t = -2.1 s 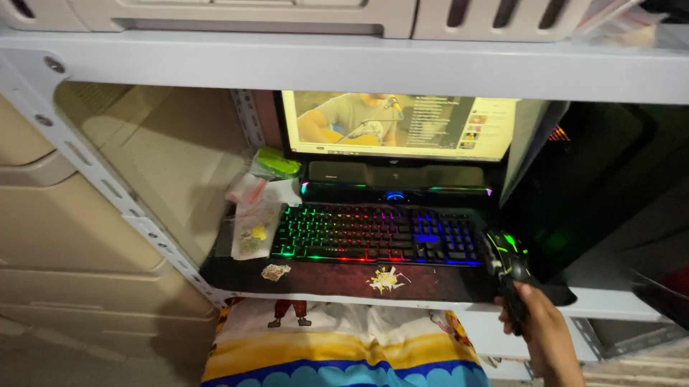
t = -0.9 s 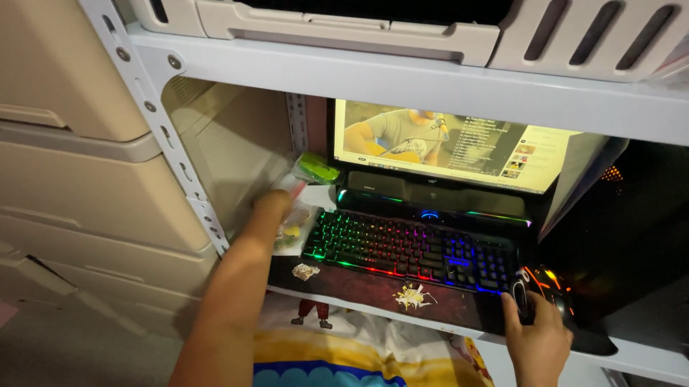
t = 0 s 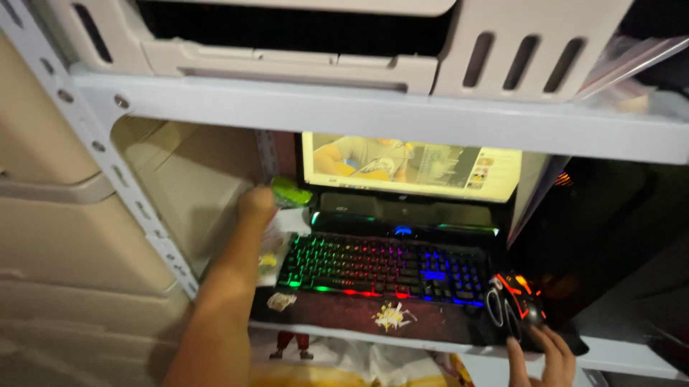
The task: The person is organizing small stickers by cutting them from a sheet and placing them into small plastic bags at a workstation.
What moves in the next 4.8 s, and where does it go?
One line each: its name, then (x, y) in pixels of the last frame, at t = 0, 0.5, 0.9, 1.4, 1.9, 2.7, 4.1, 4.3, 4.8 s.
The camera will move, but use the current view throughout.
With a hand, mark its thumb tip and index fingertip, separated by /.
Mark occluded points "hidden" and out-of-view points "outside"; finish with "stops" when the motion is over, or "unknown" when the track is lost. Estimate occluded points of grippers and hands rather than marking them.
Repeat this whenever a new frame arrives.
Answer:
pack of small zip bags with red strips: (269, 212) (275, 210) (279, 208) (385, 371) (380, 376) (381, 375) (383, 369) (380, 377) outside
left hand: (277, 209)/(269, 199) (272, 206)/(260, 193) (267, 197)/(276, 184) (378, 358)/(375, 357) (370, 370)/(372, 367) (366, 364)/(365, 363) (379, 365)/(381, 368) (371, 371)/(377, 372) outside
right hand: (511, 337)/(533, 329) (531, 364)/(553, 352) (505, 366)/(520, 354) outside/(364, 384) (379, 382)/(369, 362) outside/(376, 336) outside/(385, 352) outside/(379, 357) outside/(390, 369)

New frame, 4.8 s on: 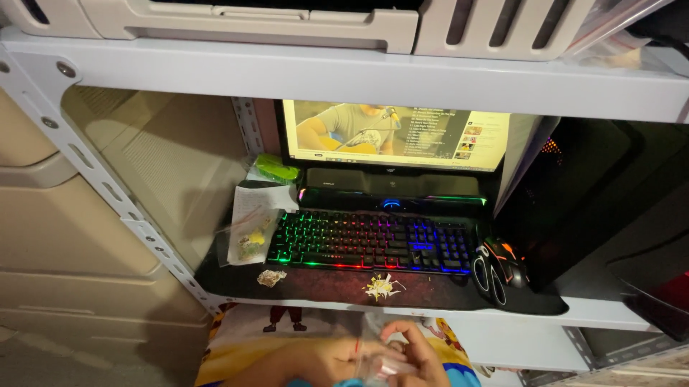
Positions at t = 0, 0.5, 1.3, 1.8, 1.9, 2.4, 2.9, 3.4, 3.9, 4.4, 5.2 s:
pack of small zip bags with red strips: (382, 363) (372, 352) (388, 332) (388, 338) (388, 339) (390, 348) (391, 346) (390, 344) (391, 341) (388, 332) (371, 362)
left hand: (380, 369)/(402, 359) (368, 340)/(374, 340) (375, 324)/(379, 321) (369, 322)/(382, 319) (367, 326)/(380, 325) (377, 341)/(375, 336) (377, 343)/(381, 326) (375, 336)/(371, 328) (375, 329)/(373, 329) (370, 321)/(368, 323) (367, 320)/(368, 319)
right hand: (390, 380)/(385, 336) (373, 357)/(381, 329) (413, 316)/(410, 323) (408, 311)/(404, 317) (407, 312)/(403, 320) (405, 317)/(402, 327) (409, 315)/(404, 327) (409, 315)/(402, 326) (413, 315)/(406, 323) (410, 314)/(405, 324) (366, 367)/(373, 357)

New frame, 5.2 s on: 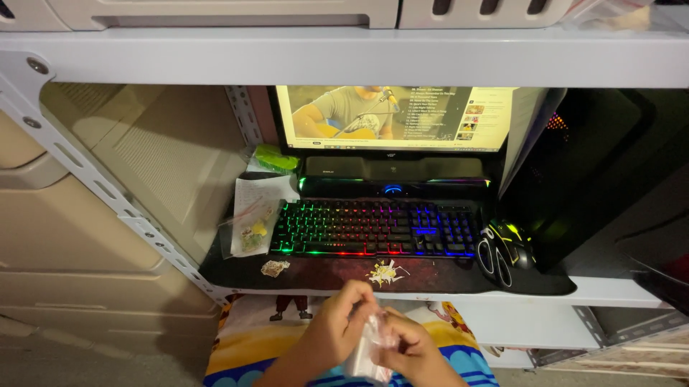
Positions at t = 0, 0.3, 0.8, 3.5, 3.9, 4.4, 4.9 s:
pack of small zip bags with red strips: (371, 348) (379, 354) (370, 363) (275, 159) (273, 150) stops
single small clear zip bag: hidden hidden hidden (414, 304) (380, 302) (376, 316) (367, 308)
left hand: (370, 306)/(371, 305) (379, 316)/(376, 323) (385, 308)/(390, 311) (279, 167)/(251, 154) (390, 301)/(386, 278) (385, 307)/(379, 298) (373, 311)/(374, 308)
right hand: (371, 352)/(377, 342) (373, 347)/(375, 338) (378, 341)/(368, 345) (424, 311)/(416, 312) (404, 299)/(395, 319) (388, 315)/(387, 326) (385, 314)/(384, 314)

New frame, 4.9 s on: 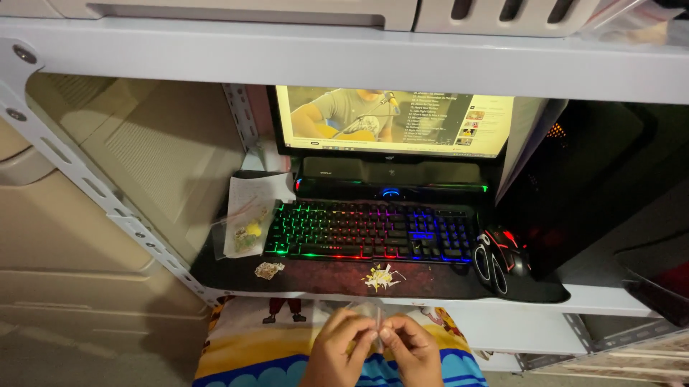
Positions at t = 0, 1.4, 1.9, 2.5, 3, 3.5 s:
left hand: (372, 330)/(374, 326) (384, 344)/(382, 330) (374, 335)/(375, 332) (377, 334)/(370, 339) (378, 338)/(369, 341) (384, 343)/(379, 339)

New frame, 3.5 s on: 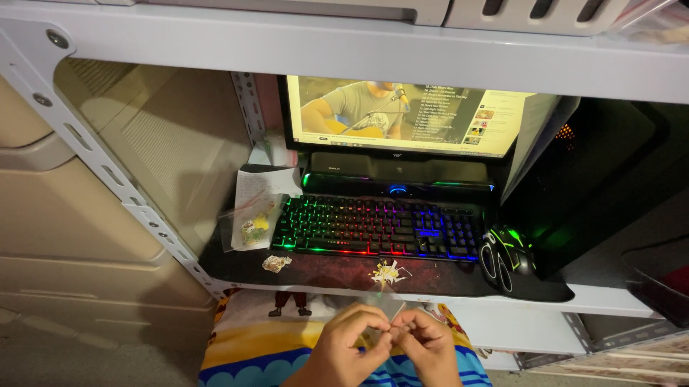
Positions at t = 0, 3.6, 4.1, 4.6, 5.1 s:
single small clear zip bag: (383, 314) hidden (390, 308) (384, 300) (381, 306)
left hand: (390, 335)/(384, 331) (386, 328)/(383, 334) (387, 333)/(378, 331) (394, 326)/(389, 318) (377, 317)/(368, 321)

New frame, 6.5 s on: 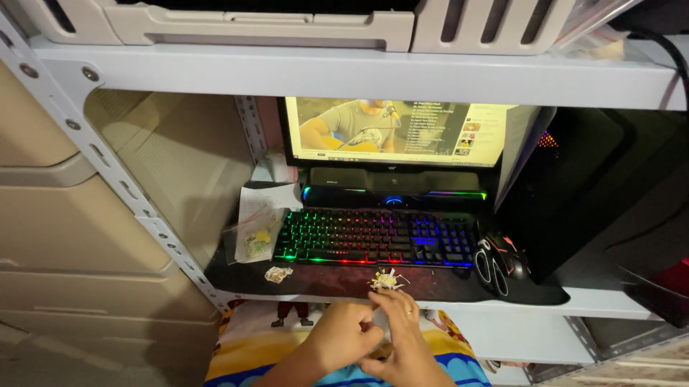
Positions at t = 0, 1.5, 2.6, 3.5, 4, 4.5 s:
single small clear zip bag: (381, 320) (369, 323) (377, 339) (374, 336) (369, 333) (371, 327)
left hand: (372, 331)/(357, 337) (370, 319)/(366, 316) (373, 357)/(380, 334) (379, 339)/(378, 347) (379, 336)/(387, 323) (354, 327)/(358, 328)
right hand: (365, 357)/(369, 299) (362, 342)/(370, 299) (398, 312)/(396, 309) (389, 322)/(388, 316) (380, 333)/(382, 326) (377, 331)/(379, 334)

